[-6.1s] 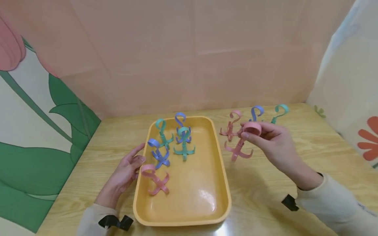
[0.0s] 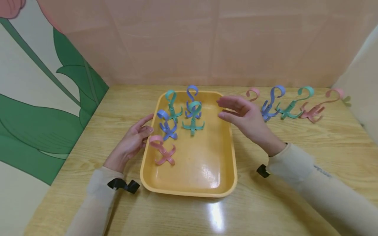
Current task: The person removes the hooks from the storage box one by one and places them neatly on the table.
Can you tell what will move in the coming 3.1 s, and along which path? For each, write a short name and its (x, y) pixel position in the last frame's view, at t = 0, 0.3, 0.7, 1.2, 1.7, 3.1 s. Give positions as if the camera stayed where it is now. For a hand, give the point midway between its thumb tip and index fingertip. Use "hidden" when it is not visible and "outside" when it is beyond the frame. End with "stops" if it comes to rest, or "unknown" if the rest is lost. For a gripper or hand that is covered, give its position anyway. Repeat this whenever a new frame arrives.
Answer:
right hand: (228, 107) (216, 106) (204, 107) (197, 109) (195, 113) unknown

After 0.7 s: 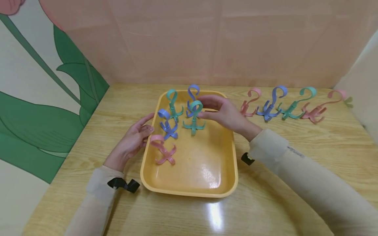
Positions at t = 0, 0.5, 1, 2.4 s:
right hand: (205, 107) (199, 108) (196, 113) unknown

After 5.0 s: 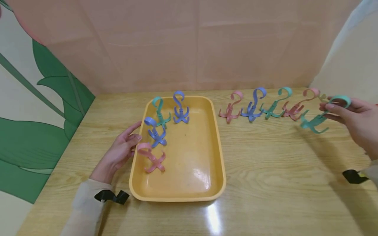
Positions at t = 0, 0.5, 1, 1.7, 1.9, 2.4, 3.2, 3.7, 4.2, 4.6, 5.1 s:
green plastic hook: (320, 117) (327, 113) (320, 110) (316, 110) (315, 110) stops
right hand: (336, 103) (342, 100) (336, 97) (331, 99) (331, 99) (330, 97) (351, 89) (316, 99) (254, 125) (216, 140) (180, 154)

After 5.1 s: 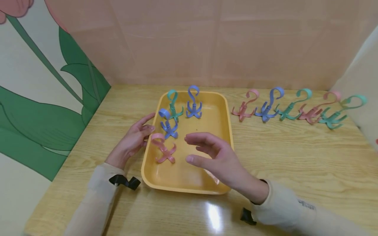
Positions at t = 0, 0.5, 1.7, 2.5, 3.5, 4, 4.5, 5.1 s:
pink plastic hook: (164, 148) (164, 148) (160, 147) (161, 149) (169, 151) (188, 147) (220, 135) (253, 128)
right hand: (195, 148) (171, 143) (160, 146) (160, 149) (167, 149) (189, 139) (227, 124) (265, 114)

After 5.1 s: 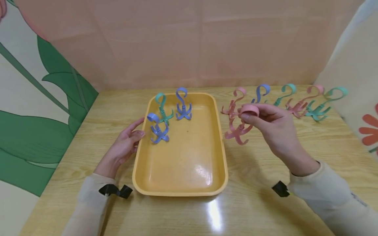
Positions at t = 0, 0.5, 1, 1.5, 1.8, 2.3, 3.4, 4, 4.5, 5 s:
right hand: (251, 113) (256, 111) (252, 111) (246, 111) (245, 111) (243, 113) (245, 100) (210, 98) (184, 101) (169, 108)

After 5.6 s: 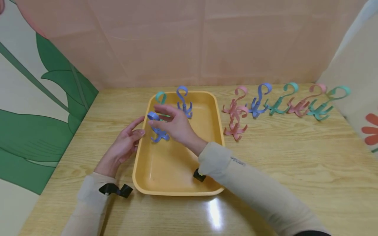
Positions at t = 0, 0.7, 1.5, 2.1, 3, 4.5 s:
blue plastic hook: (157, 129) (157, 129) (158, 129) (160, 127) (186, 130) (270, 128)
right hand: (158, 114) (157, 117) (157, 117) (159, 116) (190, 117) (286, 116)

